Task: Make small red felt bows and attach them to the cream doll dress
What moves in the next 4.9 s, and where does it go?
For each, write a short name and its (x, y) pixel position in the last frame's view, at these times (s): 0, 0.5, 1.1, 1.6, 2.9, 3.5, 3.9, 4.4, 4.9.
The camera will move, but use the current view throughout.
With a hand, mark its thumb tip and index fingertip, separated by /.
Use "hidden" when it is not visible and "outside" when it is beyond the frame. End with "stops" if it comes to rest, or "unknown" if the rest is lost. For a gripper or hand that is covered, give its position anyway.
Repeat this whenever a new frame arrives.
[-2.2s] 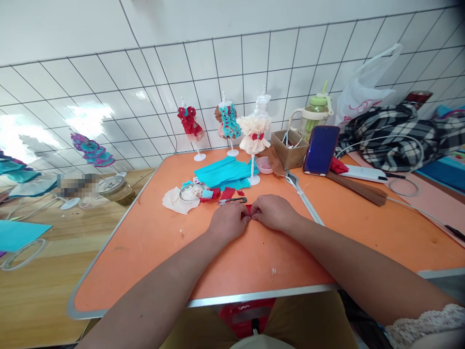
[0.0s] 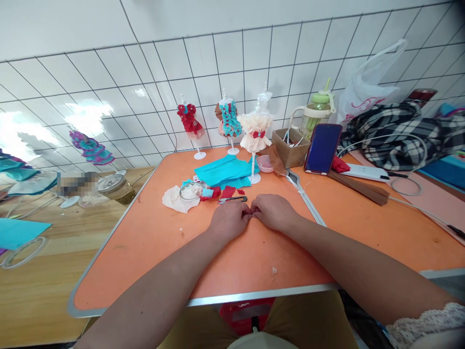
right hand: (256, 213)/(256, 214) (255, 212)/(257, 214) (256, 212)/(258, 214) (256, 212)/(256, 213) (257, 212)/(258, 214) (254, 212)/(255, 212) (251, 213)/(247, 204) (253, 208)/(250, 210) (252, 209)/(250, 213)

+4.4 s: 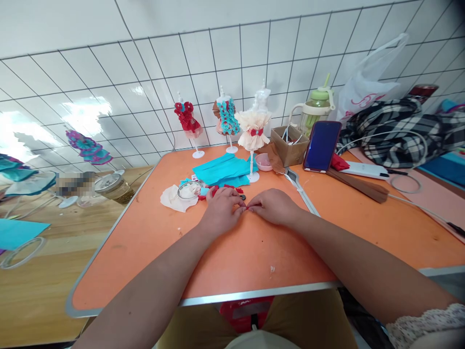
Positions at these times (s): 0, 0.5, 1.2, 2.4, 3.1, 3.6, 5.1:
small red felt bow piece: (246, 207) (246, 208) (245, 205) (245, 205) (244, 199) (239, 191) (241, 190)
thin white tie strip: hidden hidden (314, 190) (316, 189) (287, 162) (240, 195) (241, 194)
left hand: (243, 207)/(245, 209) (246, 209)/(247, 212) (241, 208)/(244, 210) (241, 207)/(244, 209) (243, 202)/(243, 205) (241, 194)/(241, 197) (241, 194)/(243, 197)
right hand: (251, 206)/(248, 209) (250, 208)/(249, 212) (319, 172)/(315, 170) (311, 184)/(311, 183) (293, 159)/(289, 162) (243, 194)/(245, 198) (243, 194)/(246, 199)

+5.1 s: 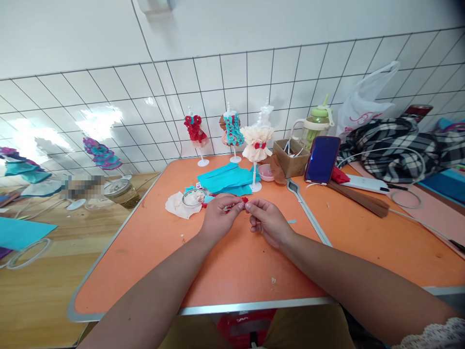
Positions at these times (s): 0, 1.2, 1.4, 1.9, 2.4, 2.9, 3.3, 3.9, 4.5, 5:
small red felt bow piece: (245, 200) (259, 231) (259, 229) (252, 215) (251, 216) (247, 212) (246, 206) (245, 207) (253, 219) (256, 229)
thin white tie strip: (245, 204) (255, 222) (256, 220) (249, 210) (249, 211) hidden hidden hidden (250, 213) (253, 225)
left hand: (245, 204)/(246, 206) (252, 230)/(259, 235) (250, 226)/(259, 229) (242, 217)/(253, 217) (243, 217)/(250, 217) (246, 215)/(249, 217) (242, 209)/(243, 211) (242, 205)/(244, 209) (243, 217)/(252, 216) (250, 229)/(257, 232)
right hand: (247, 204)/(249, 208) (258, 220)/(257, 223) (256, 216)/(254, 213) (251, 211)/(250, 211) (250, 213)/(250, 214) (250, 215)/(248, 215) (251, 197)/(250, 217) (247, 210)/(247, 212) (251, 217)/(251, 218) (252, 226)/(251, 227)

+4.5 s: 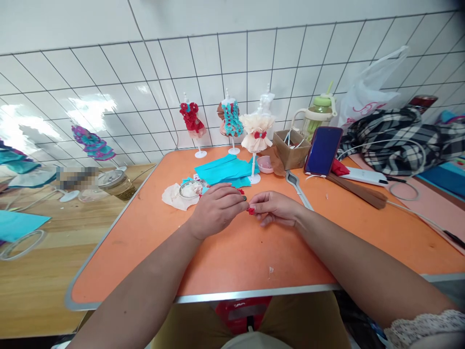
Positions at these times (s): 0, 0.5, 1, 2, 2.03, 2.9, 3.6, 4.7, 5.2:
small red felt bow piece: (251, 210) (254, 221) (252, 222) (248, 198) (248, 198) (246, 197) (247, 193) (245, 200) (238, 190)
thin white tie strip: (248, 205) (251, 217) (252, 210) (256, 197) (256, 197) (244, 198) hidden hidden hidden
left hand: (241, 208)/(250, 207) (248, 220)/(255, 223) (250, 224)/(250, 228) (249, 202)/(250, 206) (249, 202)/(250, 206) (243, 201)/(243, 209) (249, 197)/(249, 198) (247, 205)/(249, 203) (237, 191)/(237, 192)
right hand: (249, 209)/(249, 209) (250, 217)/(249, 218) (252, 217)/(250, 220) (245, 203)/(243, 197) (245, 203)/(244, 198) (249, 200)/(247, 193) (249, 196)/(251, 197) (248, 199)/(247, 198) (243, 203)/(238, 191)

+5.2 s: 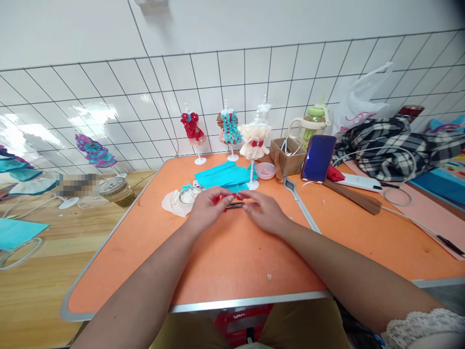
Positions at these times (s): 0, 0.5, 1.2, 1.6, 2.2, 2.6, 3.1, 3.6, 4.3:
small red felt bow piece: (237, 197) (236, 202) (237, 199) (242, 201) (242, 201) (241, 202) (238, 194) (246, 196) (243, 208)
black thread snips: (235, 206) (243, 216) (252, 196) (245, 202) (249, 199) (252, 197) (255, 194) (262, 192) (257, 204)
left hand: (236, 198)/(236, 198) (235, 199)/(235, 201) (237, 198)/(238, 200) (242, 201)/(241, 202) (243, 202)/(242, 203) (243, 203)/(242, 204) (236, 195)/(243, 193) (247, 203)/(248, 193) (245, 209)/(244, 210)
right hand: (242, 209)/(237, 197) (247, 220)/(241, 215) (254, 199)/(246, 194) (248, 201)/(246, 211) (247, 202)/(248, 213) (244, 202)/(248, 214) (247, 197)/(245, 198) (249, 199)/(250, 197) (246, 207)/(245, 206)

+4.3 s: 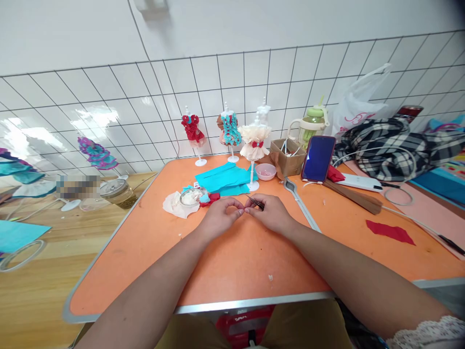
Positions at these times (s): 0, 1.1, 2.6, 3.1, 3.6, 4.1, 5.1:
left hand: (246, 210)/(245, 211) (242, 205)/(241, 206) (247, 208)/(245, 195) (247, 206)/(240, 190) (249, 205)/(249, 203) (248, 210)/(247, 211) (248, 207)/(247, 206)
right hand: (247, 208)/(246, 206) (245, 202)/(250, 216) (248, 206)/(247, 207) (247, 206)/(246, 208) (249, 200)/(246, 200) (249, 204)/(248, 206) (252, 206)/(251, 209)

